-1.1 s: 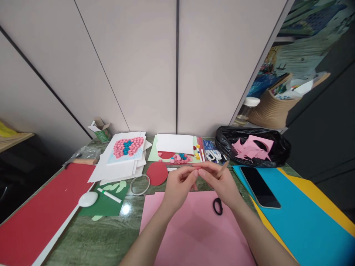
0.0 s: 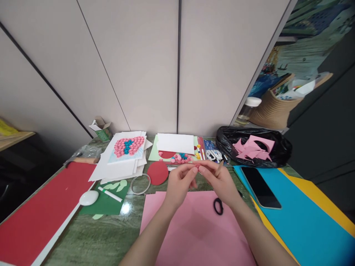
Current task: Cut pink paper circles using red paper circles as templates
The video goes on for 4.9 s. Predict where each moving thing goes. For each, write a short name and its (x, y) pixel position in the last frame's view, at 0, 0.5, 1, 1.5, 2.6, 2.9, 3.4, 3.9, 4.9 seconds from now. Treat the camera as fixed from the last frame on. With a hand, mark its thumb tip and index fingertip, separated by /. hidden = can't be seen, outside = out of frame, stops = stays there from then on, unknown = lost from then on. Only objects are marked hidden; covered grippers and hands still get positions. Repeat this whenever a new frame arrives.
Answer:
thin wooden stick: (219, 169) (220, 178) (219, 164) (222, 168) hidden hidden hidden hidden (213, 177)
left hand: (196, 168)/(201, 169) (198, 171)/(199, 175) (199, 169)/(200, 176) (201, 169)/(202, 170) (201, 172)/(202, 181) (202, 175)/(202, 183) (200, 172)/(198, 181) (199, 176)/(197, 185) (202, 175)/(196, 180)
right hand: (200, 168)/(193, 163) (199, 171)/(193, 166) (204, 165)/(194, 167) (201, 167)/(198, 166) (201, 169)/(204, 175) (201, 172)/(207, 181) (199, 172)/(202, 178) (200, 173)/(206, 184) (200, 173)/(202, 181)

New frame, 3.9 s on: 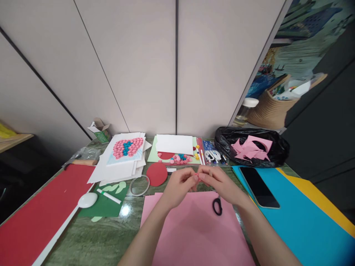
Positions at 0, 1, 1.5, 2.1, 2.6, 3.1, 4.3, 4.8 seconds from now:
small rolled pink paper flower: (196, 175) (196, 173) (196, 173) (196, 174) (196, 172) (198, 175) (163, 155) hidden
thin wooden stick: hidden (211, 177) (210, 177) (210, 177) (212, 182) (214, 187) (237, 181) (241, 187)
left hand: (197, 176)/(196, 186) (200, 175)/(194, 181) (198, 173)/(196, 179) (198, 175)/(195, 181) (199, 174)/(197, 174) (199, 177)/(200, 176) (165, 150)/(164, 148) unknown
right hand: (199, 173)/(204, 185) (198, 174)/(200, 181) (198, 174)/(202, 179) (198, 176)/(202, 181) (200, 174)/(203, 180) (203, 178)/(201, 179) (246, 191)/(238, 179) (248, 197)/(240, 189)

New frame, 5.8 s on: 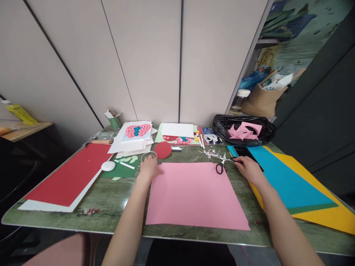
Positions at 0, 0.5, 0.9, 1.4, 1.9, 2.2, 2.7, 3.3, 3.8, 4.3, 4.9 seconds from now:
black-handled scissors: (224, 163) (215, 156) (187, 151) (170, 147) (170, 147) (170, 147) (170, 147) hidden hidden hidden hidden
pink paper sheet: (193, 191) (195, 192) (198, 193) (196, 188) (194, 167) (196, 136) (208, 142) (202, 145) (199, 151) (200, 156) (199, 158)
left hand: (163, 173)/(158, 164) (163, 168)/(162, 165) (170, 168)/(169, 167) (168, 162)/(167, 162) (171, 158)/(172, 160) (178, 132)/(181, 135) (200, 134)/(201, 126) (194, 128)/(194, 122) (191, 125)/(191, 125) stops
right hand: (236, 163)/(234, 162) (227, 159)/(227, 159) (190, 149)/(191, 145) (194, 158)/(193, 157) (227, 154)/(229, 158) (225, 124)/(229, 129) (206, 124)/(206, 118) (213, 124)/(212, 120) (219, 122)/(216, 116) (220, 124)/(217, 118) (222, 124)/(219, 121)

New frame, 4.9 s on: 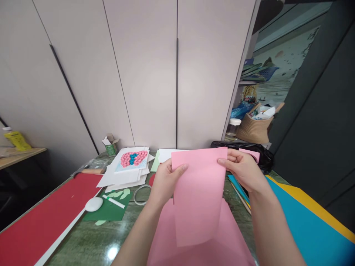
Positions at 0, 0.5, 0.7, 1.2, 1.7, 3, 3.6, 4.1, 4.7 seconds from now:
right hand: (219, 160)/(216, 156) (221, 160)/(219, 155) (221, 160)/(219, 155) (222, 159)/(221, 154) (221, 158)/(221, 154) (223, 155)/(221, 152) (223, 155)/(222, 154) (221, 160)/(223, 160) (218, 163)/(219, 165)

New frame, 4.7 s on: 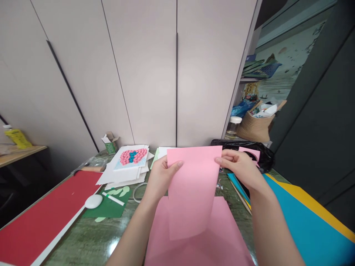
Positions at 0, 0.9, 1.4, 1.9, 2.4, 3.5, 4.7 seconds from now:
left hand: (183, 162)/(184, 158) (182, 162)/(183, 160) (180, 159)/(181, 156) (178, 158)/(180, 155) (178, 158)/(179, 154) (180, 160)/(181, 156) (180, 159)/(182, 153)
right hand: (216, 161)/(217, 162) (214, 159)/(221, 165) (215, 158)/(215, 159) (213, 158)/(215, 160) (211, 159)/(215, 164) (212, 159)/(214, 163) (209, 164)/(203, 162)

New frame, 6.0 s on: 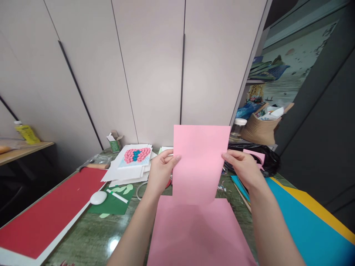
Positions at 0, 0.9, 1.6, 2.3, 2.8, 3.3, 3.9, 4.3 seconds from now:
pink paper sheet: (199, 165) (198, 163) (195, 162) (202, 169) (206, 162) (206, 162) (198, 153) (197, 151)
left hand: (181, 156)/(182, 152) (180, 156)/(182, 154) (178, 154)/(179, 151) (185, 161)/(186, 156) (186, 164)/(185, 158) (186, 163)/(185, 157) (178, 158)/(175, 149) (178, 156)/(175, 148)
right hand: (222, 155)/(220, 158) (220, 155)/(220, 160) (218, 160)/(220, 166) (219, 157)/(216, 157) (227, 152)/(224, 150) (227, 151)/(224, 150) (220, 158)/(221, 162) (217, 157)/(219, 163)

